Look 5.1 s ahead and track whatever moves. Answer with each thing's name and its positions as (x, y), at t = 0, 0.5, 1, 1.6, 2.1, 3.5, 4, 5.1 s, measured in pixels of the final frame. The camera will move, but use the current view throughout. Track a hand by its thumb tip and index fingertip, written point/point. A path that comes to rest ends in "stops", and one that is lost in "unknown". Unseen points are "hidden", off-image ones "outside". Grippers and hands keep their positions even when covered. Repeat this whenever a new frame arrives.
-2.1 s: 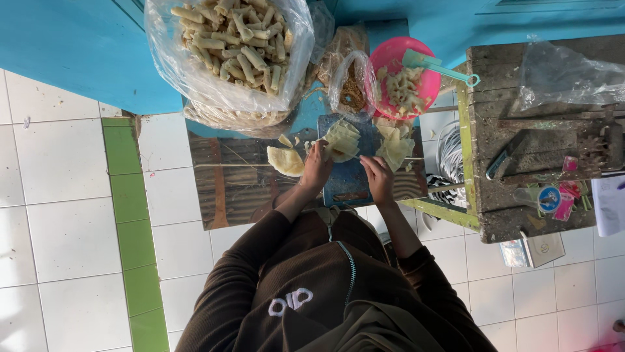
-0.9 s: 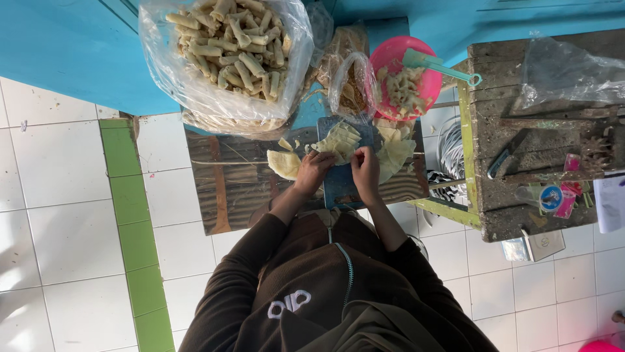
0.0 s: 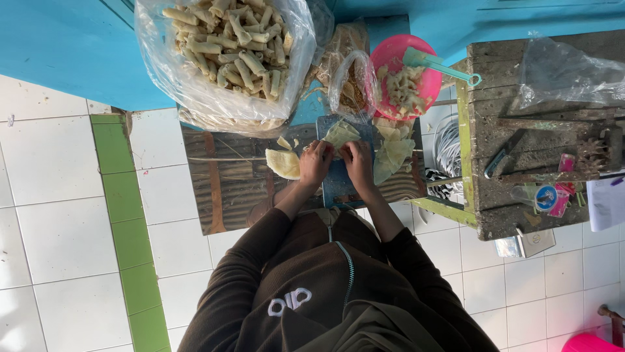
small filling spoon: hidden hidden hidden hidden hidden (357, 107) (355, 104) (352, 152)
right hand: (342, 149)/(345, 145) (341, 159)/(343, 152) (342, 148)/(346, 147) (342, 154)/(342, 149) (341, 149)/(343, 144) (357, 108)/(362, 98) (361, 108)/(362, 101) (365, 158)/(363, 152)

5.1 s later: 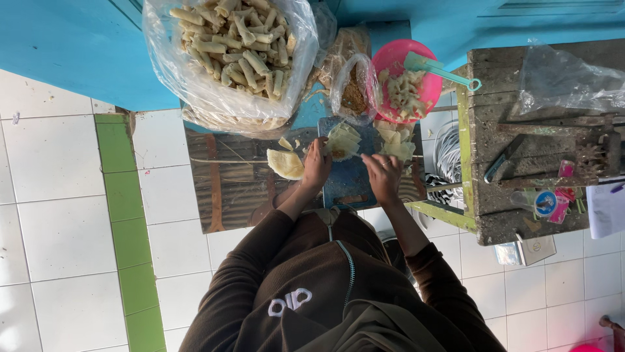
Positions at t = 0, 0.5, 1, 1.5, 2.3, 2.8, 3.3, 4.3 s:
small filling spoon: (353, 154) hidden hidden hidden hidden hidden hidden (355, 107)
left hand: (328, 153)/(326, 138) (331, 161)/(331, 146) (334, 156)/(334, 151) (335, 145)/(335, 144) (334, 149)/(336, 147) (337, 140)/(335, 141) (335, 146)/(329, 133) (344, 142)/(340, 136)
right hand: (365, 162)/(363, 155) (353, 148)/(365, 145) (343, 154)/(347, 147) (341, 147)/(343, 142) (342, 150)/(342, 145) (346, 145)/(346, 140) (352, 137)/(349, 127) (355, 113)/(360, 101)

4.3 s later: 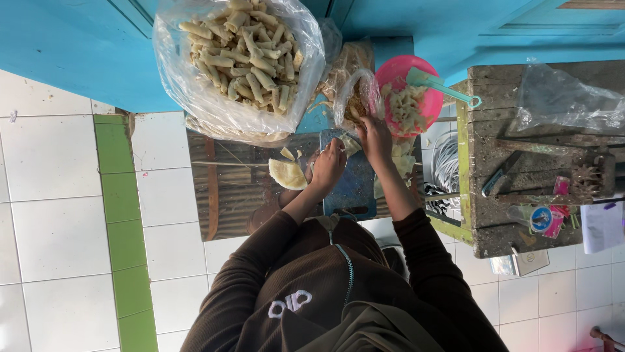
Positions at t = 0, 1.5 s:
pale spring roll wrapper: (349, 147) (339, 161)
left hand: (345, 151)/(340, 145) (329, 164)/(325, 158)

